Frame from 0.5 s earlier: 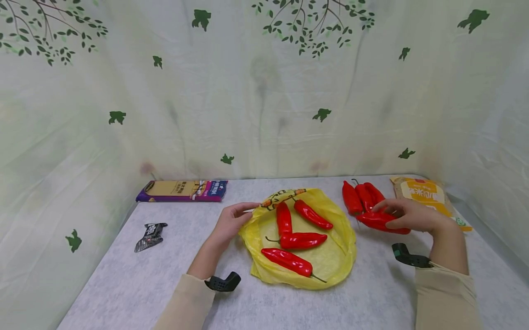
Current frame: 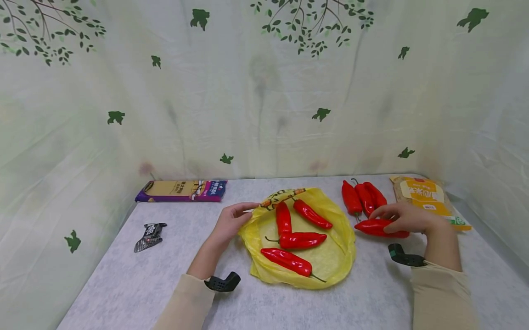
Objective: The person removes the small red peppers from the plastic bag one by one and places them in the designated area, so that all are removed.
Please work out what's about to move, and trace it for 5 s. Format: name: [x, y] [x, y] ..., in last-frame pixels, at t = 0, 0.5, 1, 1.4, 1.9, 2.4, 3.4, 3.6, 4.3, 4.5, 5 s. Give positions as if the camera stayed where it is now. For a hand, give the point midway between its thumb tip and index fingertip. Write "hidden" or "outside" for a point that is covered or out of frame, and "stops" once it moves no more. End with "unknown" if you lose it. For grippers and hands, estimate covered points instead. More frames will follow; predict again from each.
left hand: [248, 209] [247, 209] [247, 209] [247, 209] [247, 209] [247, 208] [250, 198] [254, 198] [275, 214] [279, 221] [283, 232]
right hand: [369, 226] [367, 228] [367, 226] [367, 222] [355, 207] [339, 197] [317, 205] stops

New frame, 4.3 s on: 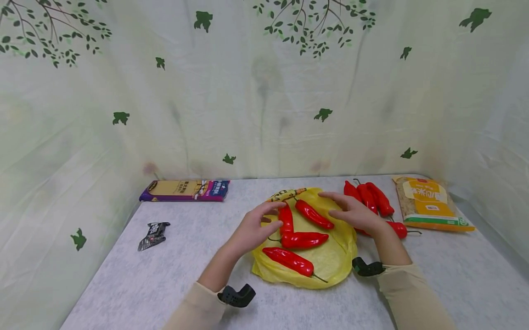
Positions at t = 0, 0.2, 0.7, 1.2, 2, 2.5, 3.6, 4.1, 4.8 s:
red pepper: [304, 240] [304, 240] [304, 240] [304, 240] [305, 245] [311, 252] [292, 219] [267, 201] [239, 200]
left hand: [277, 214] [281, 220] [285, 232] [287, 238] [285, 242] [288, 246] [271, 220] [247, 205] [223, 203]

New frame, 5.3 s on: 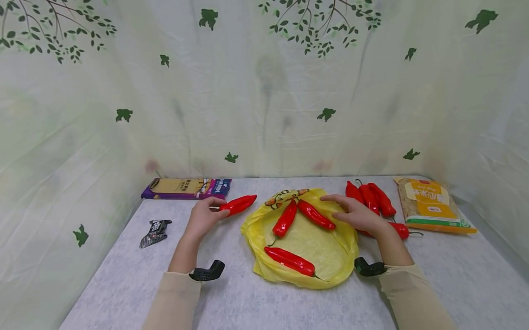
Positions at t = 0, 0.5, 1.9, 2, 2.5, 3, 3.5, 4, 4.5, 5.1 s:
left hand: [220, 207] [221, 219] [239, 197] [242, 197] [264, 208] [280, 225] [292, 242] [293, 253] [291, 262] [292, 250]

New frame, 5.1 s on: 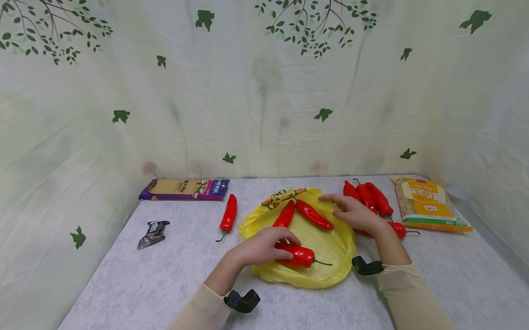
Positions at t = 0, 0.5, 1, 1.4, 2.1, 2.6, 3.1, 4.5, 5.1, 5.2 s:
red pepper: [293, 255] [291, 232] [274, 212] [258, 202] [230, 190] [216, 192] [212, 200] [214, 214] stops
left hand: [290, 250] [285, 228] [266, 209] [249, 199] [222, 188] [211, 185] [204, 193] [207, 206] stops

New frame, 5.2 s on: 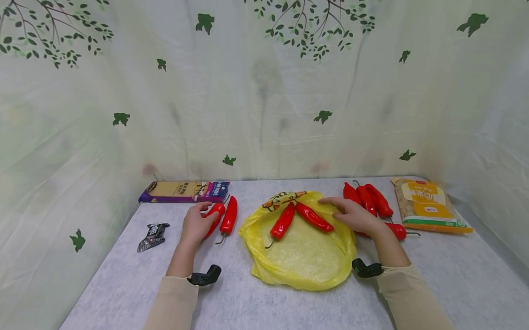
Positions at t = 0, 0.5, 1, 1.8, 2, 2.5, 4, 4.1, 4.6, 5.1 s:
left hand: [207, 207] [214, 194] [233, 192] [261, 205] [266, 211] [274, 220] [277, 237] [277, 236] [277, 231] [273, 220]

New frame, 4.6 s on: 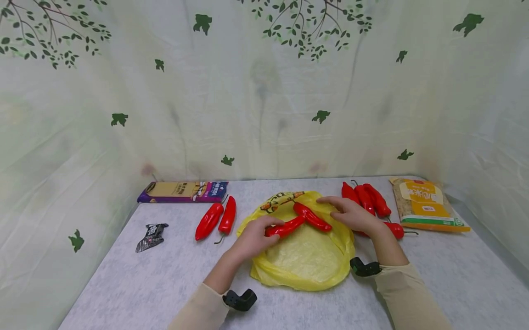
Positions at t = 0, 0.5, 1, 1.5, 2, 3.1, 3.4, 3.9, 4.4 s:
red pepper: [285, 228] [284, 216] [274, 204] [262, 195] [244, 188] [209, 193] [203, 198] [201, 207] [199, 215]
left hand: [275, 230] [271, 220] [261, 209] [249, 201] [232, 194] [198, 195] [192, 201] [189, 210] [188, 216]

